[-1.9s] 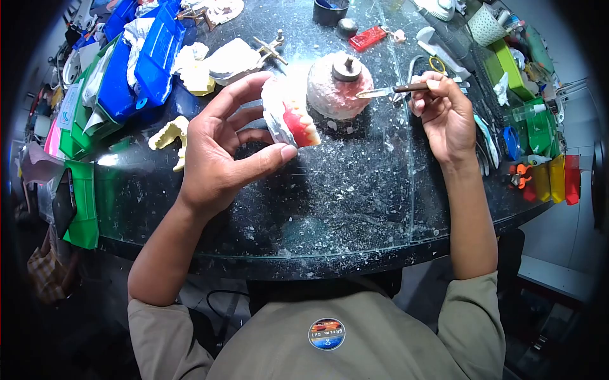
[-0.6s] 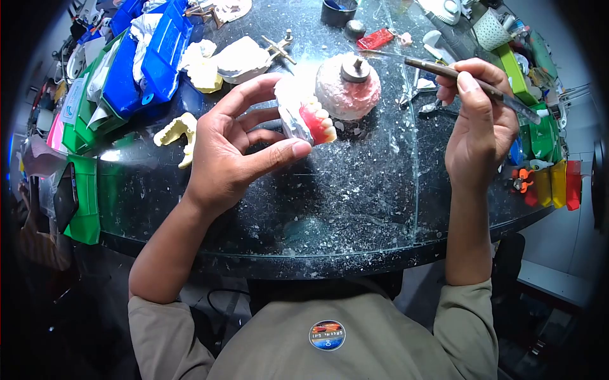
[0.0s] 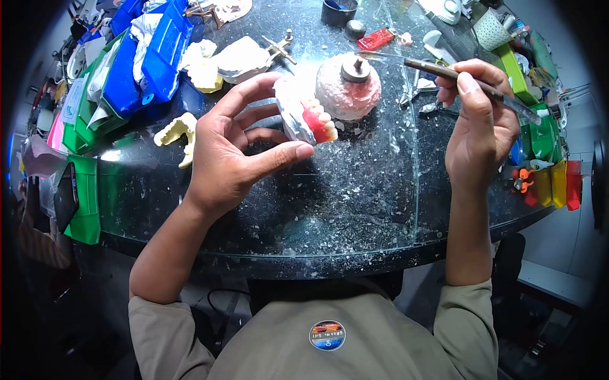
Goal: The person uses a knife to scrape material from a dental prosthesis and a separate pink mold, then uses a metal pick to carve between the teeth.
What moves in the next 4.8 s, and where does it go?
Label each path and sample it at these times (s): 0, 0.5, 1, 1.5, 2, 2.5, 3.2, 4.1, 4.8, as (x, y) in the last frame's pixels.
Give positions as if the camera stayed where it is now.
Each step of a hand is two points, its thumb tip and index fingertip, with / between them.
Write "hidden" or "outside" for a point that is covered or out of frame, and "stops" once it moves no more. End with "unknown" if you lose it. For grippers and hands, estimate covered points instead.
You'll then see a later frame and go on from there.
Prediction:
wax knife with wooden handle: (445, 72) (445, 73) (444, 73) (413, 136) (411, 142) (411, 143) (411, 93) (407, 90) (442, 67)
left hand: (309, 149)/(282, 82) (301, 150)/(275, 78) (303, 149)/(274, 78) (306, 148)/(276, 82) (307, 146)/(276, 83) (301, 148)/(272, 79) (288, 136)/(273, 76) (289, 128)/(284, 80) (294, 141)/(282, 79)
right hand: (467, 80)/(462, 66) (468, 79)/(463, 66) (468, 80)/(463, 67) (427, 147)/(433, 117) (420, 156)/(427, 125) (421, 159)/(428, 125) (441, 86)/(428, 85) (435, 84)/(422, 83) (468, 73)/(458, 62)

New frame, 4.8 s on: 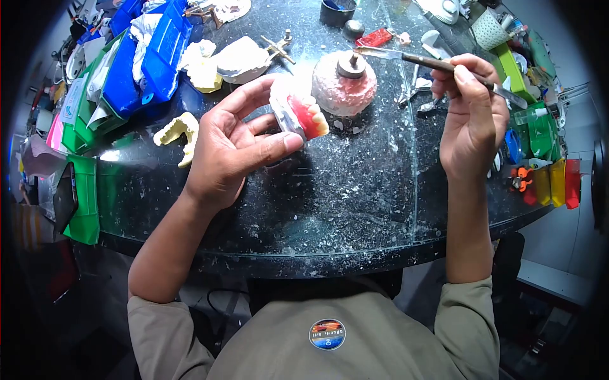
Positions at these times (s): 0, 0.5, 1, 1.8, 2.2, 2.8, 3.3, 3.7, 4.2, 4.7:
wax knife with wooden handle: (440, 66) hidden hidden (425, 87) (407, 118) (410, 120) (410, 133) (407, 137) (408, 141) (409, 143)

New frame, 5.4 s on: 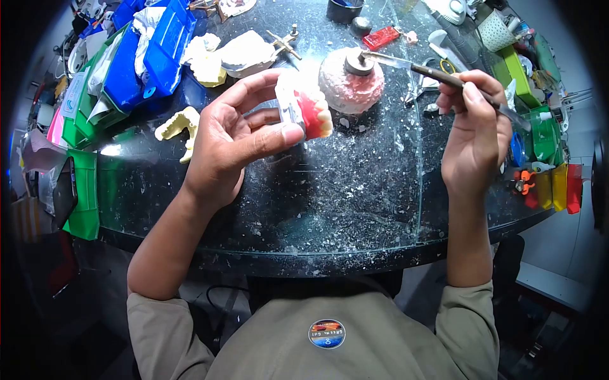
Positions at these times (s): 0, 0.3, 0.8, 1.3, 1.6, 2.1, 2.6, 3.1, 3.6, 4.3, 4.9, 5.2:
red wax denture on white plaster cast: (304, 104) (306, 110) (310, 116) (312, 120) (310, 120) (306, 120) (304, 119) (306, 113) (320, 121) (313, 126) (318, 132) (319, 126)
wax knife with wooden handle: (447, 80) (448, 77) (457, 78) (454, 82) (451, 83) (447, 84) (447, 84) (381, 108) stops
thin metal dental pick: hidden hidden hidden hidden hidden hidden hidden hidden hidden (511, 124) (436, 156) (440, 160)
left hand: (293, 133)/(286, 74) (293, 148)/(289, 74) (296, 156)/(298, 80) (293, 149)/(299, 83) (289, 142)/(300, 87) (280, 123)/(303, 90) (279, 122)/(302, 88) (288, 125)/(301, 84) (316, 166)/(304, 85) (302, 165)/(301, 88) (309, 172)/(303, 89) (318, 172)/(299, 83)
right hand: (474, 90)/(465, 75) (475, 87)/(465, 72) (460, 85)/(461, 73) (448, 87)/(447, 75) (445, 89)/(445, 76) (445, 91)/(443, 76) (443, 90)/(443, 76) (420, 138)/(413, 121) (483, 110)/(484, 109) (537, 154)/(473, 55) (409, 160)/(404, 129) (407, 160)/(407, 133)

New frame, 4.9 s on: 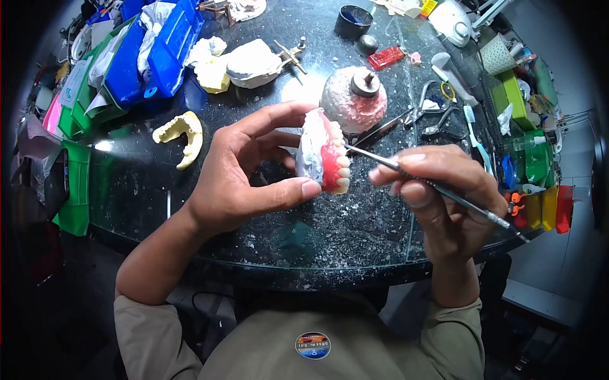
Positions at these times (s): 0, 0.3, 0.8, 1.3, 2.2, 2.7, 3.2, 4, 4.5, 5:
red wax denture on white plaster cast: (323, 152) (325, 147) (326, 148) (325, 149) (326, 150) (327, 151) (328, 154) (330, 156) (314, 146) (283, 148)
thin metal dental pick: (438, 187) (441, 191) (442, 185) (435, 186) (434, 189) (435, 191) (436, 192) (439, 194) (458, 176) (421, 233)
left hand: (312, 193)/(309, 107) (321, 193)/(307, 101) (325, 197)/(303, 103) (317, 200)/(300, 102) (319, 201)/(301, 103) (322, 202)/(303, 106) (322, 201)/(304, 109) (323, 198)/(307, 114) (299, 156)/(308, 110) (329, 225)/(309, 116)
right hand: (412, 189)/(410, 160) (411, 189)/(412, 163) (410, 193)/(413, 163) (397, 192)/(406, 164) stops

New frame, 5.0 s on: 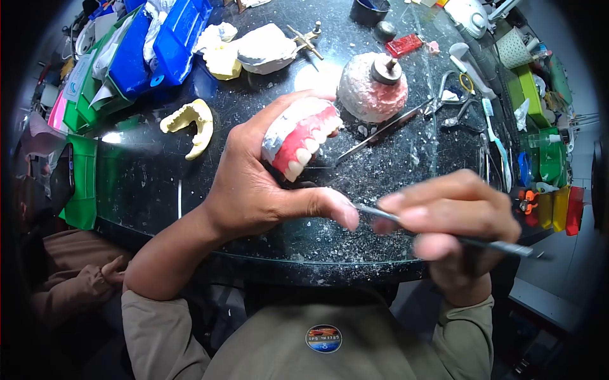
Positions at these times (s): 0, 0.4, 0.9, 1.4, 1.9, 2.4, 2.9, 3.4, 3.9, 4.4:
red wax denture on white plaster cast: (301, 137) (309, 156) (306, 153) (302, 149) (283, 134) (285, 119) (293, 126) (301, 120) (312, 131) (315, 138)
wax knife with wooden handle: (385, 128) (385, 128) (385, 128) (385, 128) (385, 128) (385, 128) (397, 144) (482, 95) (480, 99) (474, 94)
thin metal dental pick: (451, 236) (516, 168) (460, 220) (471, 176) (441, 185) (482, 177) (494, 170) hidden hidden hidden
left hand: (350, 221)/(328, 103) (350, 214)/(346, 117) (348, 212)/(340, 114) (349, 191)/(335, 112) (325, 174)/(324, 113) (294, 126)/(323, 102) (262, 100)/(322, 83) (271, 99)/(312, 92) (286, 120)/(321, 94) (288, 135)/(323, 100)
right hand: (450, 263)/(425, 215) (539, 180)/(501, 139) (455, 239)/(428, 206) (472, 180)/(441, 157) (426, 192)/(404, 173) (492, 147)/(493, 138) (415, 137)/(400, 129) (518, 111)/(505, 85) (495, 115)/(492, 94) (495, 117)/(493, 92)

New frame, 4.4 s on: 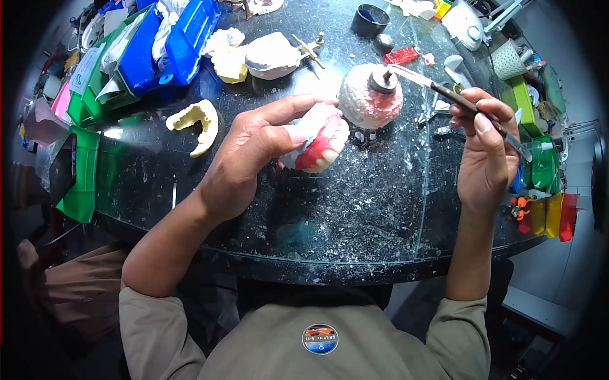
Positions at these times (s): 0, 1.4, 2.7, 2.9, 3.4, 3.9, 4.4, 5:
red wax denture on white plaster cast: (317, 140) (319, 131) (328, 152) (329, 158) stops
wax knife with wooden handle: (460, 100) (449, 111) (448, 156) (437, 162) (430, 163) (428, 163) (431, 159) (432, 157)
left hand: (294, 134)/(325, 106) (302, 129)/(320, 95) (315, 149)/(331, 121) (319, 152)/(335, 128) (317, 153)/(334, 130) (319, 153)/(335, 129) (322, 155)/(336, 128) (321, 157)/(338, 125)
right hand: (483, 122)/(482, 100) (472, 117)/(465, 104) (486, 180)/(486, 150) (479, 189)/(482, 157) (476, 189)/(476, 155) (476, 189)/(475, 156) (479, 179)/(476, 150) (480, 176)/(477, 148)

